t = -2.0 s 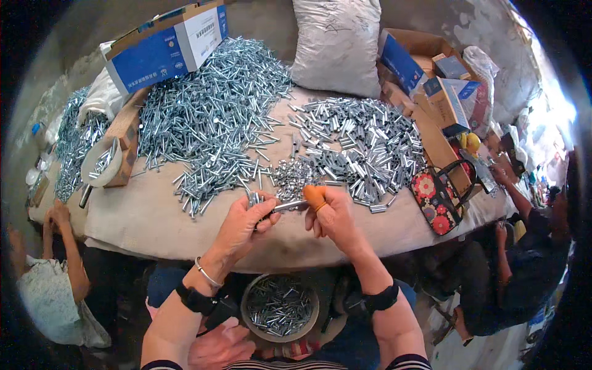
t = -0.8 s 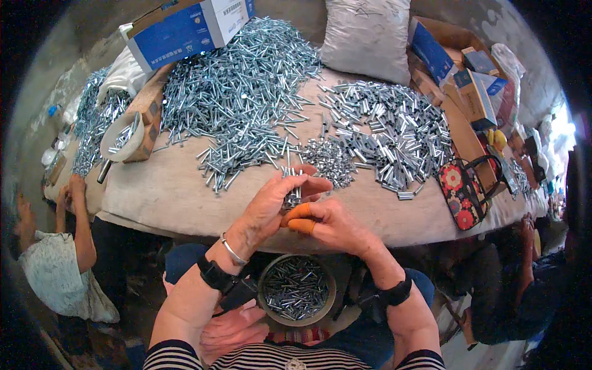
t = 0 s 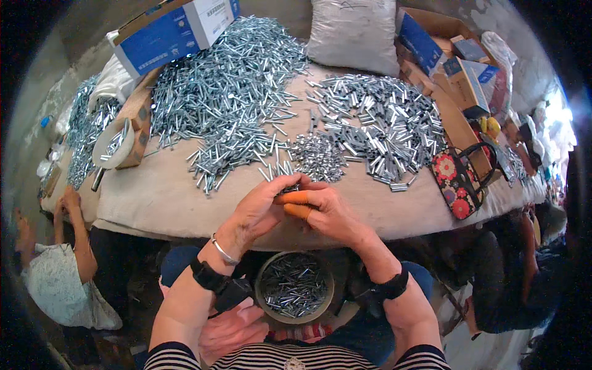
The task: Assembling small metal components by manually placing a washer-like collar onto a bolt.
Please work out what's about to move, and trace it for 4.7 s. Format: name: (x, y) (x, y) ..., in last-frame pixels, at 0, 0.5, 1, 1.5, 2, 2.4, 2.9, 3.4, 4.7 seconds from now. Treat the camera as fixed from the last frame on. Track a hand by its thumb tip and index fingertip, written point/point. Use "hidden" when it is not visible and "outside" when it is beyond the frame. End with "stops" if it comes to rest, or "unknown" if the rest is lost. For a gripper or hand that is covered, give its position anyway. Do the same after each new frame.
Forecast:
handful of steel bolts: (287, 188) (286, 189) (284, 193) (286, 181) (294, 183) (300, 190) (300, 198) (297, 199) (270, 171)
metal sleeve: hidden hidden hidden (352, 149) (328, 165) (325, 178) (327, 188) (323, 200) (306, 176)
left hand: (293, 175)/(308, 183) (290, 175)/(305, 182) (293, 179)/(304, 182) (308, 187)/(308, 194) (310, 192)/(315, 199) (313, 201)/(314, 211) (314, 213)/(310, 219) (312, 216)/(308, 220) (290, 172)/(292, 174)
right hand: (290, 209)/(284, 204) (295, 210)/(288, 207) (297, 203)/(292, 201) (355, 156)/(359, 151) (339, 162)/(334, 160) (334, 171)/(330, 171) (334, 178)/(331, 179) (330, 189)/(327, 192) (323, 189)/(328, 184)

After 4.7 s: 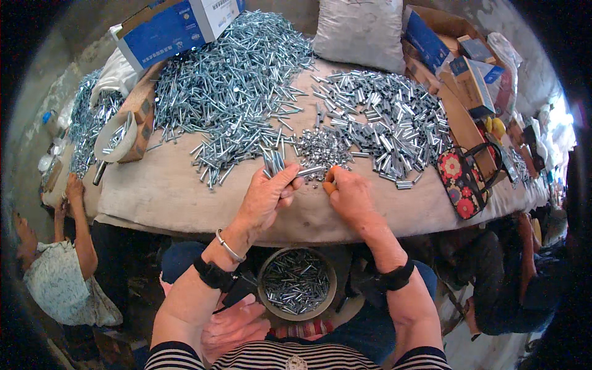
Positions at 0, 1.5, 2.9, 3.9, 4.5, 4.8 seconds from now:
right hand: (327, 184)/(332, 179) (331, 169)/(329, 173) (320, 183)/(319, 177) (332, 163)/(331, 166) (332, 166)/(329, 162) (333, 163)/(333, 166)

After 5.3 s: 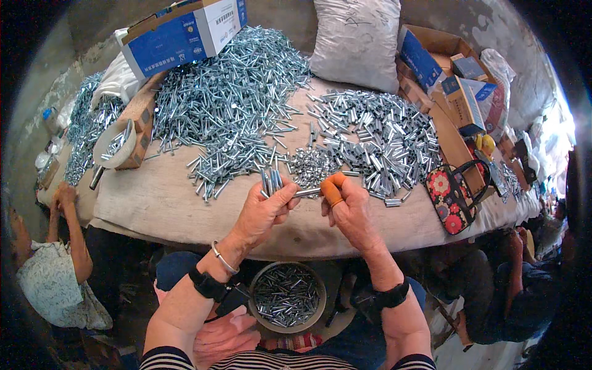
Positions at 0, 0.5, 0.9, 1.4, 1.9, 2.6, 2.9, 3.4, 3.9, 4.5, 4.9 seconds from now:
handful of steel bolts: (271, 182) (271, 181) (267, 180) (266, 179) (297, 205) (287, 193) (292, 194) (284, 193) (284, 193) (285, 190) (273, 182)
metal sleeve: hidden hidden hidden hidden hidden hidden (356, 195) (329, 181) (318, 193) (317, 199) (307, 187)
left hand: (292, 186)/(292, 189) (293, 186)/(293, 190) (288, 182)/(290, 185) (287, 181)/(288, 185) (313, 216)/(320, 216) (303, 199)/(309, 198) (304, 201)/(308, 206) (306, 200)/(302, 200) (304, 201)/(300, 202) (305, 194)/(308, 196) (293, 185)/(293, 188)
right hand: (324, 188)/(323, 191) (327, 183)/(321, 190) (327, 180)/(321, 179) (328, 179)/(323, 181) (373, 172)/(373, 157) (370, 181)/(367, 176) (357, 194)/(358, 190) (337, 184)/(331, 175) (333, 193)/(322, 185) (330, 193)/(322, 191) (332, 196)/(335, 190)

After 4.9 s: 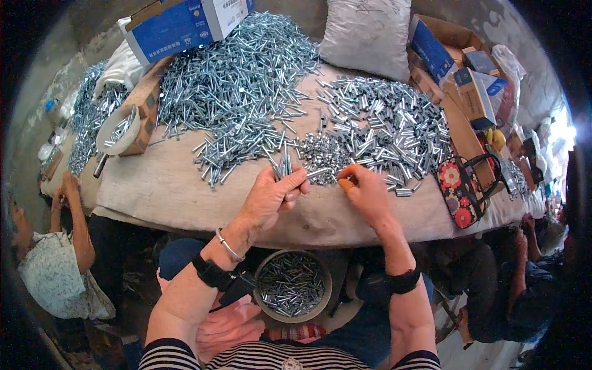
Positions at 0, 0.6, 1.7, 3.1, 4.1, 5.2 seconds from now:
right hand: (342, 183)/(344, 177) (332, 181)/(336, 177) (337, 172)/(336, 165) (340, 173)/(336, 171) (344, 166)/(340, 173) (342, 168)/(338, 167)

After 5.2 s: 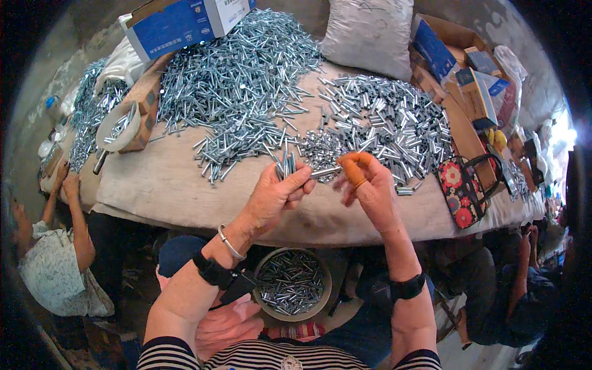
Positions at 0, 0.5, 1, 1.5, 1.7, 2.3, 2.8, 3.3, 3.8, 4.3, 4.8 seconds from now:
handful of steel bolts: (286, 166) (286, 167) (283, 166) (310, 194) (309, 189) (298, 179) (293, 172) (294, 173) (295, 174) (296, 174) (286, 169)
metal sleeve: hidden hidden hidden hidden (366, 172) (351, 163) (325, 174) (333, 174) (332, 174) (327, 185) (322, 174)
left hand: (307, 169)/(307, 174) (308, 169)/(309, 175) (305, 168)/(306, 173) (327, 205)/(338, 198) (324, 200)/(331, 196) (319, 184)/(314, 184) (311, 179)/(311, 177) (313, 179)/(313, 178) (314, 182)/(313, 180) (311, 172)/(317, 177) (308, 167)/(306, 174)
right hand: (343, 166)/(340, 165) (341, 167)/(338, 166) (339, 168)/(336, 169) (378, 167)/(377, 163) (373, 174)/(369, 167) (358, 162)/(350, 159) (344, 176)/(336, 168) (339, 178)/(331, 158) (345, 170)/(343, 158) (341, 178)/(340, 177) (347, 171)/(344, 167)

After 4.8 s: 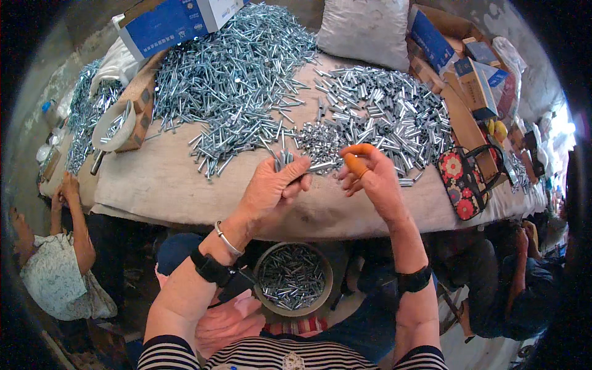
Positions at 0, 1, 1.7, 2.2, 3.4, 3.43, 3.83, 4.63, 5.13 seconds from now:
handful of steel bolts: (283, 162) (285, 162) (283, 162) (283, 164) (304, 179) (303, 179) (298, 177) (300, 178) (283, 176)
metal sleeve: hidden hidden hidden hidden hidden hidden (361, 143) (325, 171) (335, 162)
left hand: (306, 160)/(304, 166) (305, 158)/(303, 171) (303, 158)/(303, 166) (304, 161)/(301, 170) (322, 184)/(327, 191) (321, 183)/(327, 190) (314, 174)/(323, 177) (318, 177)/(321, 182) (284, 151)/(297, 160)
right hand: (346, 163)/(343, 159) (341, 165)/(341, 157) (338, 162)/(335, 153) (336, 162)/(334, 164) (378, 147)/(377, 146) (378, 148)/(377, 146) (366, 154)/(367, 147) (334, 163)/(335, 153) (350, 155)/(347, 151)

